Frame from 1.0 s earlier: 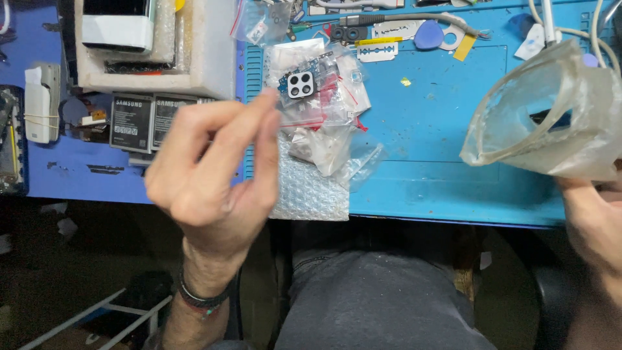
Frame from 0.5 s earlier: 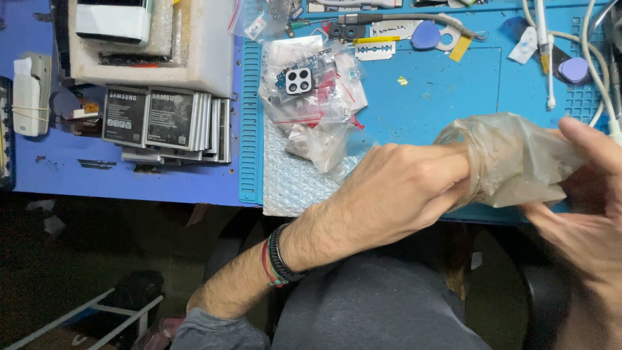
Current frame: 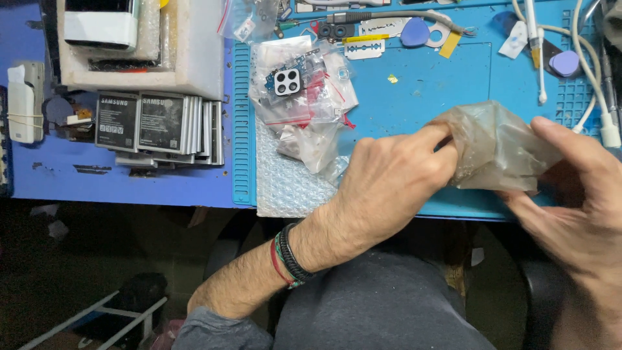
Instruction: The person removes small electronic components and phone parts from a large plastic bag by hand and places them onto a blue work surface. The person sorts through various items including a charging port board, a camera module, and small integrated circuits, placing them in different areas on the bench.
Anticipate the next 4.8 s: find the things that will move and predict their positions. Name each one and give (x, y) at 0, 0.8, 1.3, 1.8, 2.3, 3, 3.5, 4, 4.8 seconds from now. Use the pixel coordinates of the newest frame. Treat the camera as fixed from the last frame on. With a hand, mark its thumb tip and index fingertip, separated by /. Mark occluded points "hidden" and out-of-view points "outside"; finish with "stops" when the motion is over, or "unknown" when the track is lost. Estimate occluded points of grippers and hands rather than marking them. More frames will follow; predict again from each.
large translucent plastic bag: (496, 148) (561, 100) (550, 109) (531, 108) (539, 102) (496, 153) (497, 161) (483, 160) (496, 167)
small black square phone component: hidden (428, 140) (413, 150) (342, 103) (286, 85) stops
left hand: (438, 157)/(440, 159) (407, 131)/(412, 147) (376, 149)/(409, 133) (327, 102)/(340, 87) (243, 67)/(262, 44) (477, 169)/(483, 148) (458, 173)/(453, 162) (481, 190)/(455, 163) (459, 181)/(452, 198)
right hand: (500, 179)/(549, 127) (558, 135)/(580, 125) (560, 142)/(565, 111) (550, 143)/(558, 104) (540, 139)/(557, 141) (498, 199)/(578, 109) (496, 201)/(554, 116) (550, 140)/(556, 134) (555, 137)/(560, 137)

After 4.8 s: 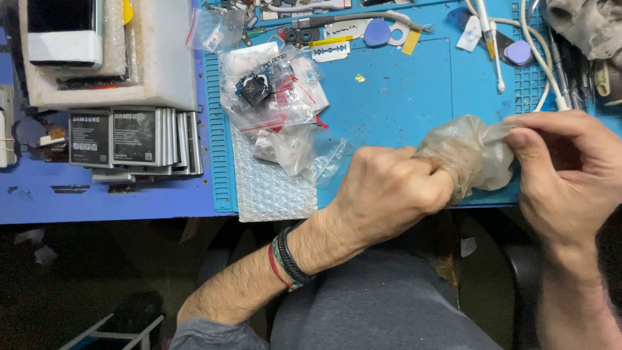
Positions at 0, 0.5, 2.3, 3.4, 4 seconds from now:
large translucent plastic bag: (466, 156) (475, 144) (502, 119) stops
left hand: (429, 171)/(423, 188) (455, 155)/(450, 148) (365, 150)/(370, 153) (374, 157)/(366, 151) (373, 155)/(366, 150)
right hand: (514, 122)/(519, 121) (544, 111)/(550, 112) (467, 188)/(486, 168) (428, 167)/(434, 152) (426, 169)/(441, 154)

